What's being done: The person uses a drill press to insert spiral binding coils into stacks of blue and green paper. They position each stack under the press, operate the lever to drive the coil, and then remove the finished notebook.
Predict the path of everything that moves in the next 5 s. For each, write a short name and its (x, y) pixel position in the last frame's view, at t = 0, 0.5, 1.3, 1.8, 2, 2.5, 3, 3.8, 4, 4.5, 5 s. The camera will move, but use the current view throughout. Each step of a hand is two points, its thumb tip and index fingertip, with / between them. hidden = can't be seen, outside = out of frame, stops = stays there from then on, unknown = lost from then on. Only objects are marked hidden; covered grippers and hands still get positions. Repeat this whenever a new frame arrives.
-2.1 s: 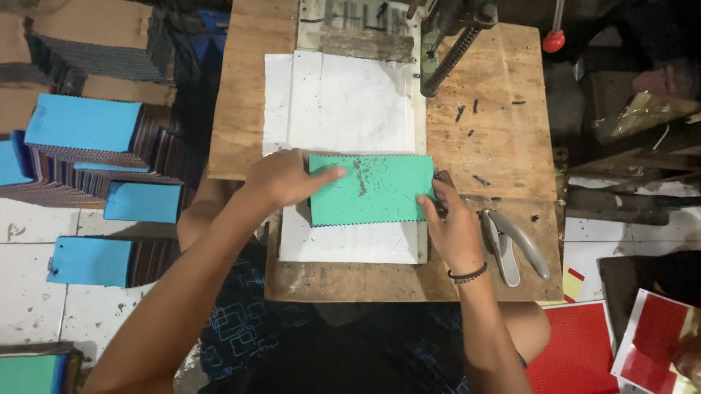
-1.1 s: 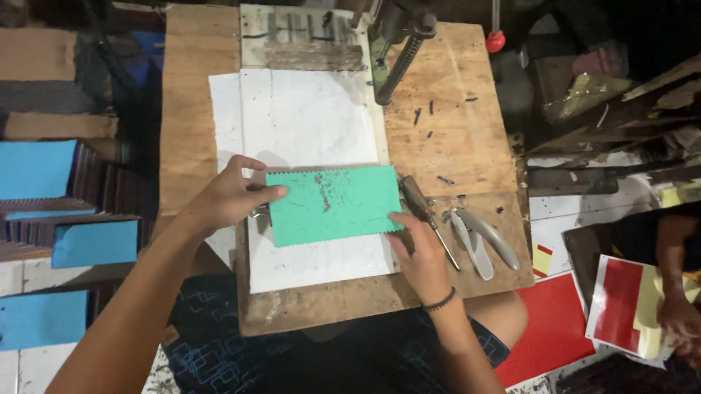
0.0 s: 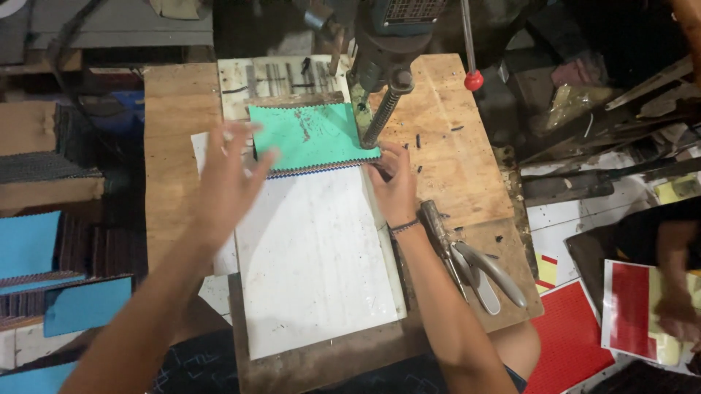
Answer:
left hand: (274, 154)/(259, 128) (266, 178)/(266, 160) (263, 182)/(263, 162) (308, 186)/(305, 149) (298, 177)/(293, 140) (270, 186)/(278, 162) (252, 118)/(232, 132) (272, 133)/(228, 124) (271, 131)/(230, 123) (259, 128)/(229, 125) (307, 173)/(296, 128)
right hand: (368, 166)/(384, 144) (364, 163)/(380, 145) (365, 169)/(380, 145) (364, 169)/(371, 155) stops

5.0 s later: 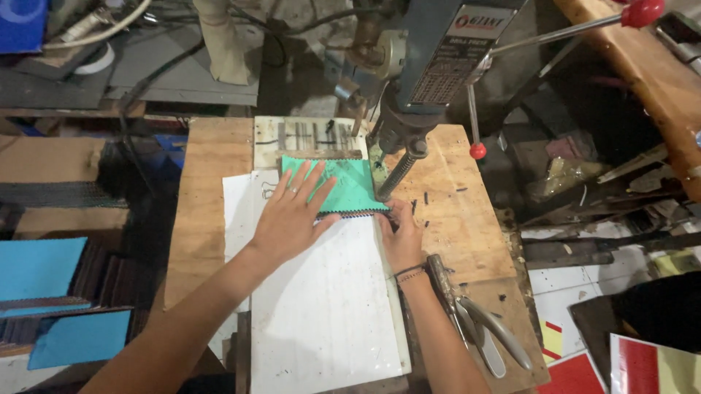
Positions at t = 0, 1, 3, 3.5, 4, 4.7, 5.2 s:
drill press lever with red knobs: (559, 34) (553, 69) hidden (456, 106) (459, 103) (583, 104) (575, 106)
left hand: (335, 213)/(329, 174) (334, 224)/(318, 180) (322, 220)/(310, 177) stops
right hand: (377, 215)/(388, 206) (581, 64)/(575, 107) unknown

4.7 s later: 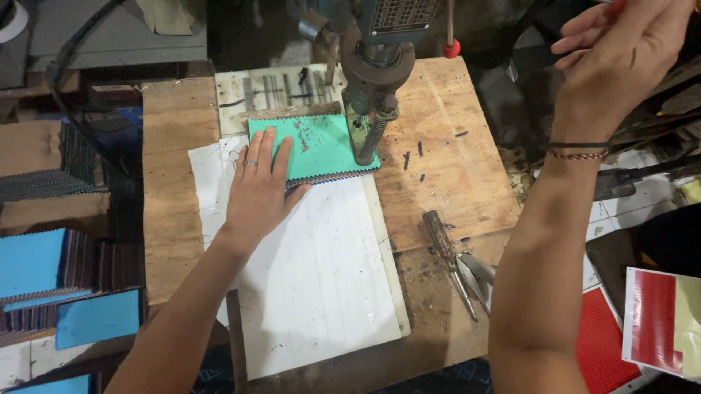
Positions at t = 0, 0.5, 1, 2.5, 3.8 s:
drill press lever with red knobs: (613, 4) (600, 9) (584, 13) (556, 27) (533, 33)
right hand: outside (649, 4)/outside (641, 20)/(598, 10) (620, 44)/(582, 41) (593, 68)/(568, 55)

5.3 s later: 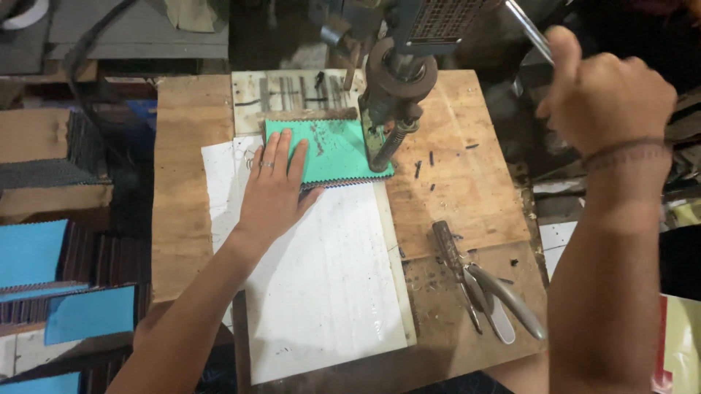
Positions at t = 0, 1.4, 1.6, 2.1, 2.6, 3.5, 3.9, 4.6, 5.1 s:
drill press lever with red knobs: (533, 33) (509, 28) (509, 27) (508, 28) (507, 29) (507, 32) (507, 32) (505, 34) (505, 41)
right hand: (560, 40)/(561, 110) (524, 48)/(517, 86) (524, 49)/(517, 86) (522, 50)/(514, 88) (520, 53)/(513, 89) (521, 55)/(507, 90) (520, 57)/(504, 88) (518, 53)/(502, 88) (504, 55)/(501, 87)

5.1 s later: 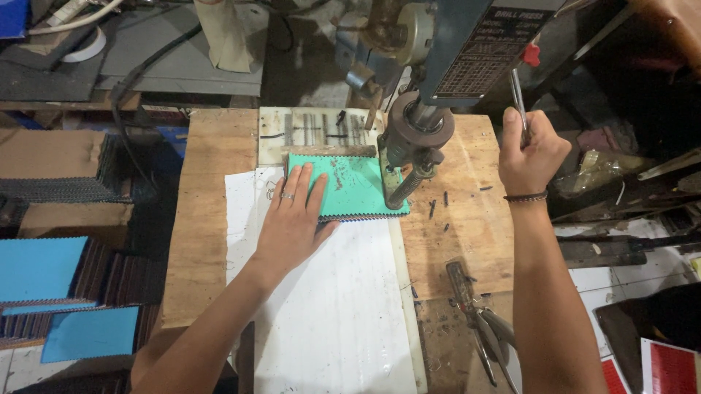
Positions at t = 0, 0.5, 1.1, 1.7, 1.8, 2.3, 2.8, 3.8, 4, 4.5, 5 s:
right hand: (517, 108)/(513, 135) (516, 110)/(510, 135) (516, 112)/(512, 138) (516, 113)/(510, 140) (516, 113)/(510, 140) (517, 114)/(510, 140) (517, 113)/(510, 141) (515, 113)/(510, 141) (515, 113)/(509, 140) (510, 108)/(500, 132) (501, 105)/(495, 132)

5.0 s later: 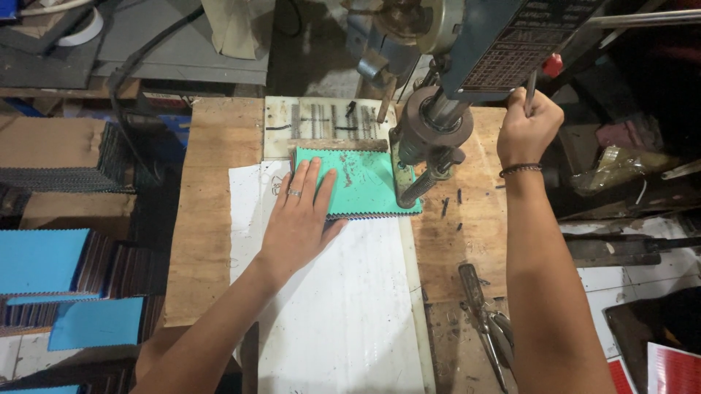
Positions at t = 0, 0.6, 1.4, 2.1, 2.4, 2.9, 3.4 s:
green-topped stack of zigzag-edged sheets: (349, 183) (349, 182) (352, 173) (348, 177) (341, 172) (335, 169) (338, 178)
drill press lever with red knobs: (531, 89) (529, 92) outside (566, 111) stops
left hand: (345, 223)/(332, 174) (345, 223)/(332, 174) (322, 213)/(325, 177) (308, 184)/(282, 174) (302, 162)/(268, 168) (302, 159)/(241, 165) (297, 183)/(254, 182)
right hand: (519, 93)/(511, 122) (520, 90)/(510, 113) outside (509, 238)/(509, 219) (448, 288)/(466, 267) (437, 284)/(449, 258) (432, 280)/(448, 257)

